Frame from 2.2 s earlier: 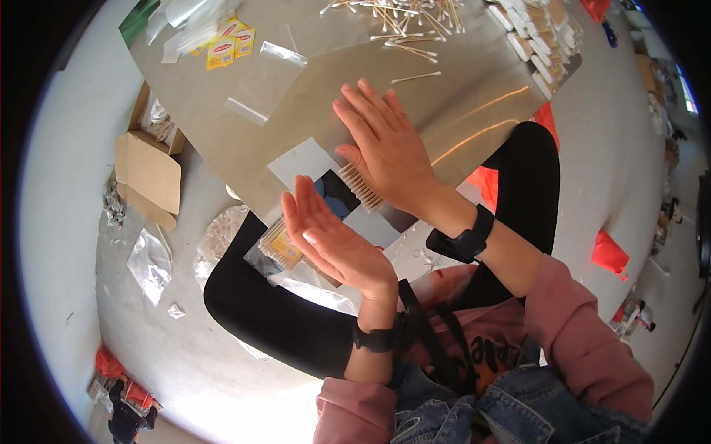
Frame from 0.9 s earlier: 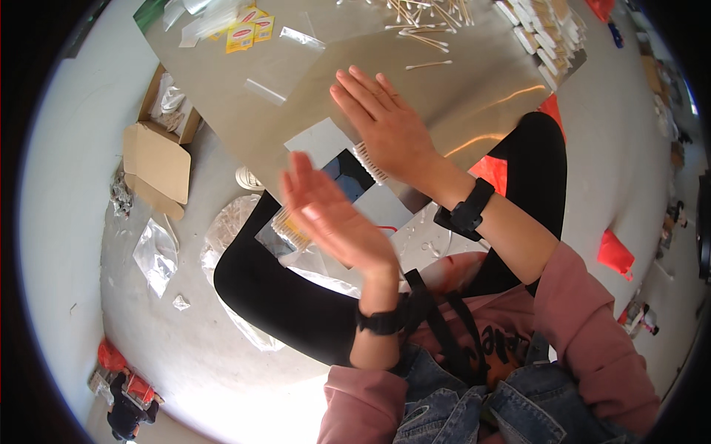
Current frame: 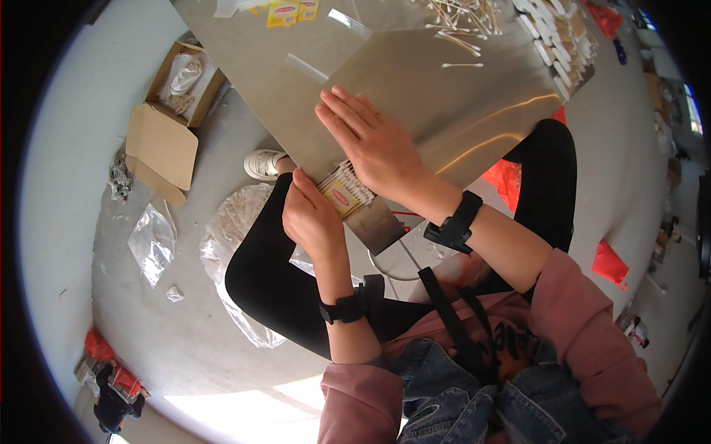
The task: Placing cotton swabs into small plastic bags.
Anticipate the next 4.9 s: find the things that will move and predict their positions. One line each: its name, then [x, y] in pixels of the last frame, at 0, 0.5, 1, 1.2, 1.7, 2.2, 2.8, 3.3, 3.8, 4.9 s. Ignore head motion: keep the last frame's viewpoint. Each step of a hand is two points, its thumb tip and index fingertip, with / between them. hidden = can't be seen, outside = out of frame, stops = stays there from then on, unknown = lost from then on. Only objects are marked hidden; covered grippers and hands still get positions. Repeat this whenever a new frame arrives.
row of cotton swabs: [360, 180] [351, 184] [340, 194] stops
bunch of cotton swabs: hidden hidden hidden hidden hidden [476, 32] [484, 79] [483, 101] [468, 82] [463, 67]
left hand: [298, 169]/[313, 184] [303, 167]/[315, 186] [307, 167]/[314, 181] [321, 164]/[318, 178] [251, 186]/[246, 189] [439, 53]/[442, 37] [450, 100]/[453, 93] [448, 125]/[453, 116] [429, 98]/[417, 88] [467, 103]/[422, 55]
right hand: [348, 137]/[327, 105] [346, 139]/[318, 109] [325, 158]/[298, 129] [307, 175]/[281, 146] [458, 60]/[455, 35] [462, 51]/[469, 42] [462, 26]/[487, 11] [479, 71]/[483, 65] [457, 97]/[456, 83] [482, 64]/[480, 59]

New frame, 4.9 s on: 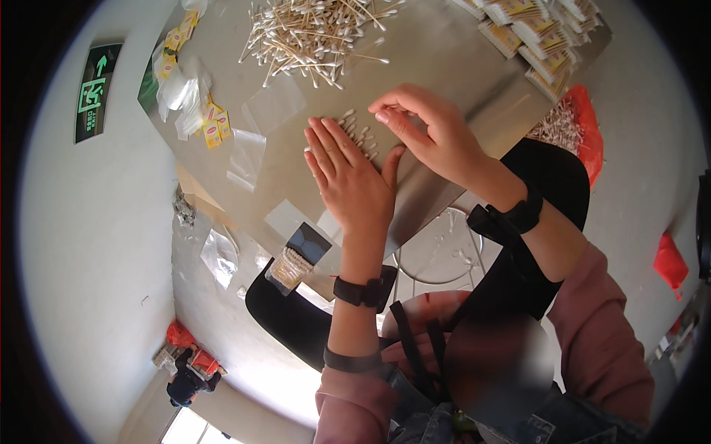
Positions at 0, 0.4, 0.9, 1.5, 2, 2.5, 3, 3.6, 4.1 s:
bunch of cotton swabs: [353, 139] [359, 156] [335, 168] [346, 147] [352, 165] [356, 166] [360, 167] stops
left hand: [404, 151]/[332, 124] [393, 164]/[324, 145] [292, 202]/[281, 172] [400, 155]/[326, 127] [319, 200]/[265, 195] unknown
right hand: [379, 121]/[377, 114] [371, 108]/[364, 95] [352, 131]/[334, 112] [385, 98]/[356, 87] [379, 97]/[353, 87] [377, 101]/[352, 90] [363, 128]/[353, 111] [380, 145]/[370, 139] [398, 126]/[390, 118]

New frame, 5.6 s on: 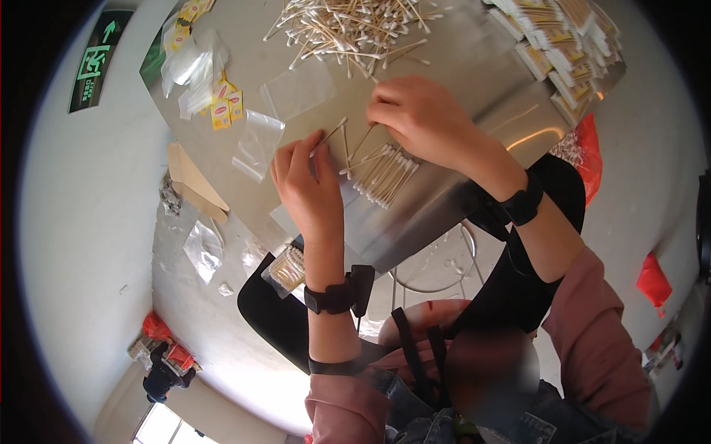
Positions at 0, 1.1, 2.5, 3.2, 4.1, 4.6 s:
left hand: [320, 148]/[317, 133] [356, 173]/[350, 172] [350, 198]/[308, 167] [395, 204]/[386, 205] [361, 197]/[314, 180] [424, 175]/[346, 146]
right hand: [387, 124]/[382, 120] [401, 103]/[374, 92] [424, 120]/[383, 105] [429, 111]/[404, 100] [425, 111]/[392, 98] [396, 132]/[387, 106]

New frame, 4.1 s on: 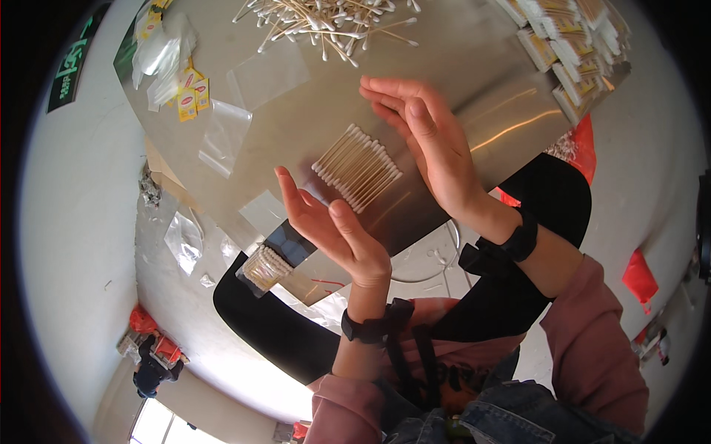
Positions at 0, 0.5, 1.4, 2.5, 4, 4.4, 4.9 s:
bunch of cotton swabs: [357, 168] [361, 162] [378, 167] [367, 165] [376, 176] stops
left hand: [336, 196]/[284, 176] [408, 170]/[320, 137] [412, 159]/[345, 128] [414, 193]/[341, 149] unknown
right hand: [412, 99]/[374, 83] [377, 122]/[367, 92] [378, 129]/[372, 119] [425, 147]/[423, 165] [407, 137]/[403, 150] [404, 136]/[399, 147] [398, 129]/[391, 138]

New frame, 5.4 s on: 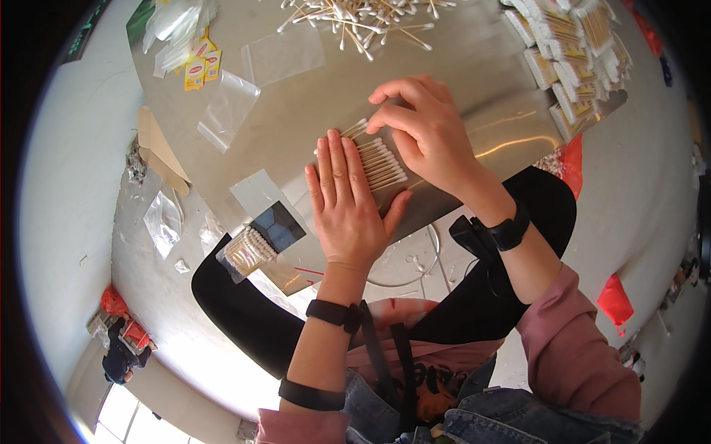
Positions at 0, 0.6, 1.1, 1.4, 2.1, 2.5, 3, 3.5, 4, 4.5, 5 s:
cotton swab: [347, 133] [355, 104] [365, 102] stops
cotton swab: [352, 138] [357, 111] [368, 111] stops
cotton swab: hidden hidden hidden hidden hidden hidden hidden [376, 165] [520, 148] hidden hidden
right hand: [394, 122]/[386, 130] [389, 94]/[393, 96] [408, 106]/[405, 102] [422, 166]/[422, 165] [423, 173]/[423, 176] [424, 171]/[425, 173] [414, 162]/[410, 162] [399, 157]/[404, 159] [550, 158]/[556, 162] [504, 108]/[493, 95] [415, 163]/[415, 163]

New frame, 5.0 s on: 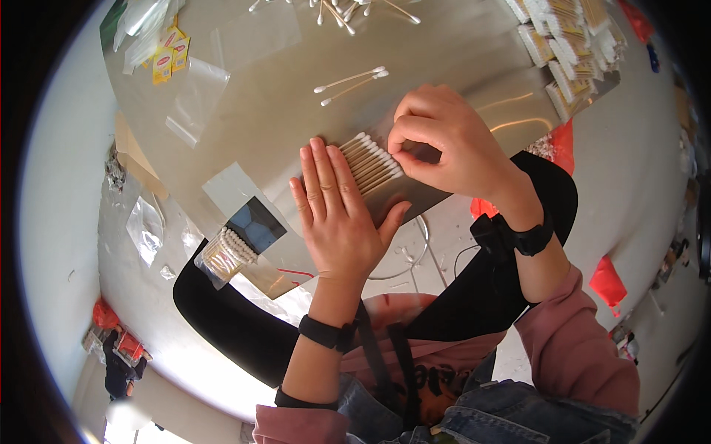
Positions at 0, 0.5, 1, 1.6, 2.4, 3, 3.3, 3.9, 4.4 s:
cotton swab: [349, 79] [349, 79] [349, 79] [352, 91] [338, 154] [334, 139] [333, 138] [598, 146] hidden
cotton swab: [354, 88] [354, 88] [354, 88] [354, 95] [341, 157] [339, 151] [339, 151] hidden hidden
cotton swab: hidden [370, 171] [603, 184] hidden hidden hidden hidden hidden hidden
left hand: [407, 197]/[330, 146] [403, 194]/[330, 142] [398, 194]/[334, 147] [398, 199]/[336, 154] [316, 173]/[310, 160] [309, 160]/[305, 161] [306, 156]/[303, 159] [379, 19]/[397, 6] [375, 17]/[379, 13]
right hand: [405, 146]/[404, 146] [402, 148]/[412, 148] [611, 190]/[616, 188] [386, 70]/[382, 68] [377, 133]/[368, 124] [378, 122]/[365, 117] [365, 124]/[358, 117] [610, 157]/[611, 155] [539, 34]/[523, 21]

